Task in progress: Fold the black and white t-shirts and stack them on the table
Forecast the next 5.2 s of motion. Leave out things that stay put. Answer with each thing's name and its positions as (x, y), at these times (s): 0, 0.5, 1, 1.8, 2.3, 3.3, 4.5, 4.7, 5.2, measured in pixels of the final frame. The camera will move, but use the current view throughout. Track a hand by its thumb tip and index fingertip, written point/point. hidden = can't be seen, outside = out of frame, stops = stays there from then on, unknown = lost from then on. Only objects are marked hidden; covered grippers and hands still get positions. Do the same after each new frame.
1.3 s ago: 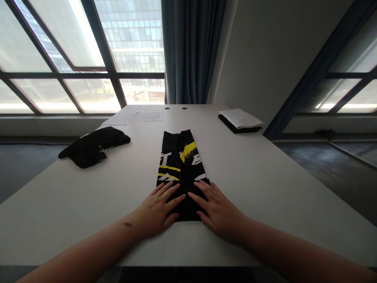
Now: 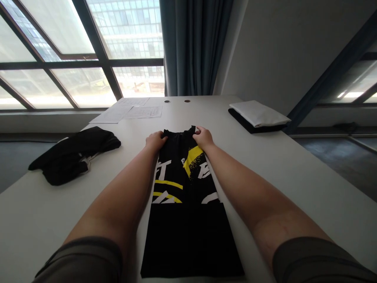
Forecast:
black t-shirt with white and yellow graphic: (186, 195) (186, 193) (187, 200) (187, 203) (186, 198) (186, 202) (185, 194) (186, 199) (187, 244)
left hand: (167, 137)/(164, 137) (165, 146)/(163, 144) (164, 157)/(169, 154) (177, 155)/(178, 151) (174, 157)/(171, 146) (148, 263)/(172, 247) (158, 229)/(166, 220) (153, 227)/(163, 225) (155, 205)/(149, 210)
right hand: (194, 136)/(193, 129) (203, 145)/(200, 143) (211, 163)/(197, 164) (194, 154)/(186, 147) (189, 156)/(191, 144) (236, 230)/(219, 231) (226, 210)/(220, 213) (227, 228)/(224, 229) (219, 209)/(216, 208)

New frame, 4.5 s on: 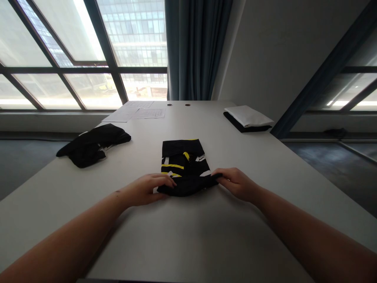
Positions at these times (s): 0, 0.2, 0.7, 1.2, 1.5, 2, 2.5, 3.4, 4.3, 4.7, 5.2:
black t-shirt with white and yellow graphic: (186, 169) (186, 171) (186, 201) (186, 200) (186, 197) (188, 197) (185, 194) (189, 208) (189, 203) (185, 197) (185, 196)
left hand: (166, 192)/(171, 187) (163, 189)/(169, 190) (164, 175)/(159, 181) (160, 172)/(161, 172) (159, 169)/(157, 170) (186, 201)/(188, 185) (179, 187)/(176, 169) (167, 181)/(167, 180) (162, 177)/(163, 175) (190, 209)/(194, 189) (184, 193)/(181, 173)
right hand: (215, 178)/(211, 183) (214, 188)/(213, 192) (210, 178)/(208, 181) (210, 177)/(208, 177) (209, 174)/(204, 172) (198, 188)/(192, 176) (197, 182)/(195, 167) (204, 177)/(203, 175) (206, 175)/(204, 171) (203, 174)/(197, 169) (199, 194)/(192, 183)

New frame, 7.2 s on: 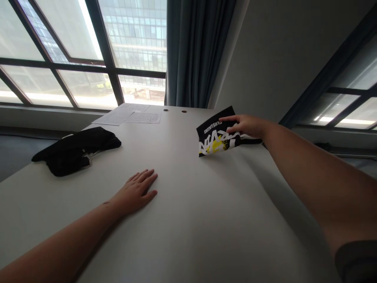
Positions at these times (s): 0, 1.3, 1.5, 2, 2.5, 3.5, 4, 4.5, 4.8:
black t-shirt with white and yellow graphic: (219, 133) (246, 128) stops
black Nike t-shirt: (77, 149) (77, 149) (77, 149) (73, 150) (74, 151) (177, 159) stops
left hand: (155, 191)/(157, 175) (143, 168)/(147, 162) (120, 153)/(118, 143) (95, 148)/(89, 146) (90, 138)/(92, 135) (167, 165)/(171, 161) (158, 150)/(159, 152) (147, 156)/(143, 151) (140, 150)/(143, 144)
right hand: (225, 132)/(219, 120) (235, 146)/(238, 138) (226, 153)/(223, 150) (207, 175)/(203, 168) (196, 185)/(188, 178) (188, 192)/(176, 179) (197, 183)/(193, 176) (215, 168)/(212, 167) (220, 169)/(209, 165)

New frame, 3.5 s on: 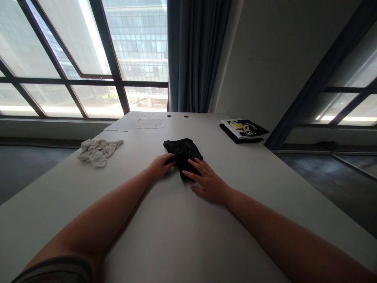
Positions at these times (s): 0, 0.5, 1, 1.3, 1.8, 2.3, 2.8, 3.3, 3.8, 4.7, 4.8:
black Nike t-shirt: (184, 156) (182, 158) (182, 157) (181, 156) (184, 158) (180, 164) (181, 164) (178, 173) (192, 214) (174, 181) (172, 182)
left hand: (174, 162)/(177, 159) (166, 149)/(166, 152) (156, 156)/(152, 152) (149, 151)/(152, 145) (160, 154)/(164, 150) (155, 150)/(159, 145) (173, 166)/(175, 161) (163, 165)/(170, 153) (185, 181)/(189, 179) (167, 163)/(167, 155) (165, 162)/(165, 154)
right hand: (194, 185)/(184, 173) (202, 177)/(198, 171) (218, 164)/(215, 163) (222, 164)/(212, 161) (214, 168)/(208, 166) (222, 160)/(216, 157) (211, 178)/(203, 180) (195, 211)/(181, 211) (205, 173)/(199, 171) (211, 174)/(201, 165) (209, 178)/(197, 165)

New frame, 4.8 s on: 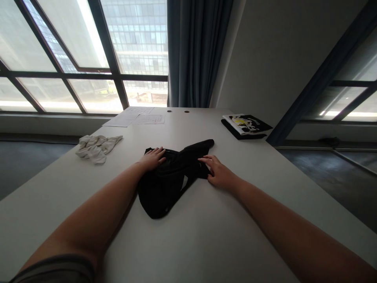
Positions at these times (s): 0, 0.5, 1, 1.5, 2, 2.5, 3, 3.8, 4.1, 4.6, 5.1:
black Nike t-shirt: (173, 178) (173, 183) (180, 203) (190, 203) (182, 197) (182, 195) (187, 193) (196, 184) (198, 183) (196, 193) (195, 193)
left hand: (165, 159)/(165, 150) (166, 158)/(166, 150) (162, 154)/(158, 150) (190, 181)/(187, 170) (153, 168)/(154, 160) (136, 164)/(132, 157) (147, 167)/(149, 157) (159, 183)/(161, 178) (163, 188)/(166, 185) (143, 176)/(147, 178) (176, 228)/(166, 237)
right hand: (210, 175)/(198, 162) (198, 187)/(196, 189) (197, 185)/(185, 174) (213, 168)/(208, 166) (217, 166)/(216, 166) (217, 159)/(211, 152) (216, 163)/(212, 158) (212, 165)/(209, 158) (207, 165)/(205, 156) (211, 162)/(210, 153) (210, 162)/(209, 154)

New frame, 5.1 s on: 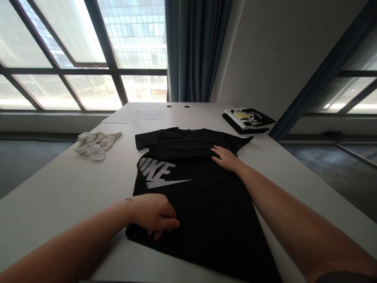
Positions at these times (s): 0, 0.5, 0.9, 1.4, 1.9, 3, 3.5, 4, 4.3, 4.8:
black Nike t-shirt: (196, 189) (196, 188) (197, 191) (191, 193) (188, 194) (191, 186) (186, 191) stops
left hand: (177, 223)/(167, 233) (175, 200)/(184, 183) (181, 222)/(191, 197) (164, 168)/(165, 157) (160, 172)/(162, 161) (180, 137)/(178, 130) unknown
right hand: (211, 157)/(210, 149) (212, 157)/(209, 149) (210, 158)/(208, 149) (203, 161)/(203, 151) (222, 151)/(229, 150) (210, 138)/(214, 133) (218, 140)/(223, 136) (238, 146)/(246, 145) (238, 144)/(240, 143) (235, 139)/(230, 135)

